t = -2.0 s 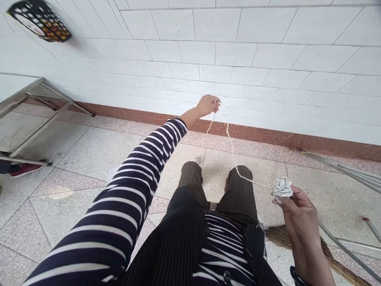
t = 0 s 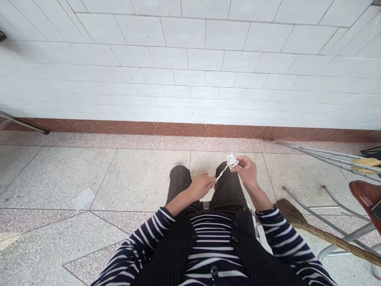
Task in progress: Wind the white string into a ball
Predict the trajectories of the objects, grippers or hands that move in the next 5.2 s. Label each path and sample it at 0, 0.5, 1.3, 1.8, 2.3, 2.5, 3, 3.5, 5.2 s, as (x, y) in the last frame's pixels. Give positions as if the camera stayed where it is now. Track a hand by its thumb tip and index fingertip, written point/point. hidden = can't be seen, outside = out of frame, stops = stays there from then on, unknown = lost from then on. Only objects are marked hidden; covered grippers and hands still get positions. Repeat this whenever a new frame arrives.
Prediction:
ball of white string: (232, 161) (219, 173) (223, 168) (216, 176) (230, 145) (214, 175) (222, 159) (237, 151) (259, 119)
left hand: (216, 181)/(214, 187) (217, 165)/(218, 169) (211, 182)/(211, 184) (216, 164)/(216, 169) (215, 174)/(214, 179) (213, 158)/(213, 163) (216, 167)/(216, 170) (216, 161)/(218, 166) (204, 145)/(206, 138)
right hand: (230, 163)/(236, 161) (220, 179)/(218, 171) (223, 170)/(223, 165) (218, 183)/(216, 176) (231, 152)/(232, 147) (218, 176)/(216, 171) (224, 162)/(225, 157) (233, 157)/(237, 151) (249, 125)/(256, 116)

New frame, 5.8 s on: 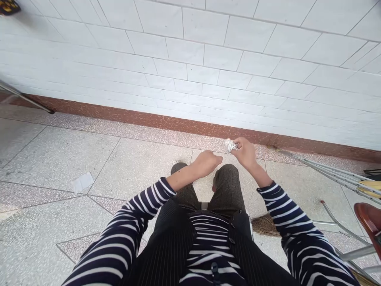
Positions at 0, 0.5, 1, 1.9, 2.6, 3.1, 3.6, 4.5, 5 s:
ball of white string: (230, 145) (225, 161) (224, 162) (226, 165) (226, 170) (216, 175) (243, 142) (250, 144) (231, 147)
left hand: (220, 160)/(218, 164) (219, 158)/(224, 162) (222, 166)/(222, 166) (219, 161)/(216, 167) (218, 172)/(216, 178) (212, 164)/(212, 167) (210, 160)/(212, 164) (224, 159)/(227, 154) (221, 182)/(219, 182)
right hand: (232, 150)/(233, 145) (226, 167)/(229, 157) (229, 168)/(226, 157) (227, 170)/(230, 163) (228, 176)/(229, 167) (217, 178)/(218, 172) (244, 145)/(244, 143) (246, 153)/(254, 144) (231, 151)/(235, 147)

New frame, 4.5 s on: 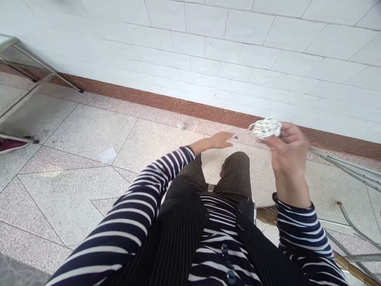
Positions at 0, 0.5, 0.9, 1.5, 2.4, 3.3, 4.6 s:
ball of white string: (267, 128) (244, 131) (227, 157) (223, 175) (245, 159) (225, 171) (234, 172)
left hand: (235, 144)/(239, 139) (229, 166)/(227, 166) (229, 146)/(223, 151) (223, 161)/(222, 165) (230, 165)/(229, 169) (220, 155)/(225, 157) (222, 161)/(221, 164)
right hand: (261, 134)/(273, 125) (244, 135)/(249, 132) (230, 161)/(230, 155) (225, 176)/(226, 169) (244, 162)/(248, 156) (225, 176)/(225, 166) (235, 176)/(232, 159)

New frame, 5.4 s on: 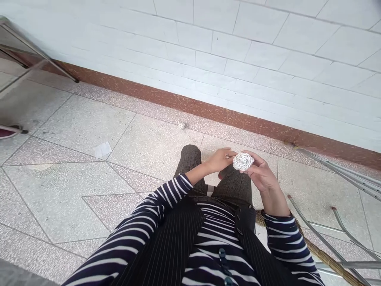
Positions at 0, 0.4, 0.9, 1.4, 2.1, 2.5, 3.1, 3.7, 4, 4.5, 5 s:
ball of white string: (242, 162) (261, 156) (249, 148) (225, 166) (236, 150) (223, 165) (237, 156) (228, 171) (242, 157) (238, 153) (230, 161)
left hand: (236, 159)/(238, 160) (218, 156)/(220, 158) (226, 164)/(223, 171) (222, 149)/(225, 153) (220, 173)/(216, 177) (224, 157)/(223, 162) (226, 174)/(221, 179) (224, 175)/(222, 176) (225, 163)/(226, 167) (228, 166)/(225, 170) (227, 156)/(230, 157)
right hand: (242, 166)/(242, 152) (260, 161)/(262, 152) (248, 151)/(252, 143) (226, 171)/(224, 160) (235, 154)/(239, 149) (226, 170)/(224, 161) (235, 159)/(238, 153) (229, 175)/(231, 160) (244, 162)/(246, 151) (238, 156)/(238, 148) (230, 166)/(233, 155)

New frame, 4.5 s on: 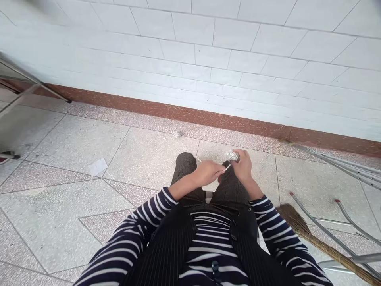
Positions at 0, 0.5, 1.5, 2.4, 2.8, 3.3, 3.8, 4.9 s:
ball of white string: (232, 156) (224, 165) (222, 171) (251, 139) (227, 166) (228, 166) (234, 165) (235, 164)
left hand: (223, 171)/(220, 175) (221, 160)/(224, 161) (220, 164)/(221, 167) (224, 170)/(225, 174) (220, 171)/(215, 178) (224, 167)/(215, 175) (225, 167)/(220, 174) (224, 171)/(222, 178)
right hand: (232, 159)/(232, 151) (224, 171)/(226, 159) (223, 175)/(221, 164) (244, 146)/(253, 138) (229, 170)/(229, 161) (232, 169)/(227, 161) (230, 170)/(239, 160) (230, 172)/(235, 161)

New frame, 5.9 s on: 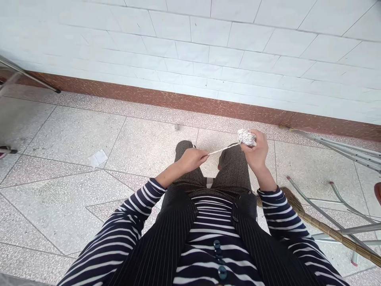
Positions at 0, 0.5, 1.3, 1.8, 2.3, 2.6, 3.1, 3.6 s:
ball of white string: (246, 138) (226, 149) (223, 152) (227, 149) (221, 157) (220, 162) (234, 145) (221, 162)
left hand: (207, 156)/(206, 159) (224, 138)/(222, 139) (217, 151)/(212, 155) (218, 157)/(216, 163) (220, 154)/(216, 158) (217, 149)/(216, 154) (223, 160)/(217, 166) (221, 153)/(223, 158)

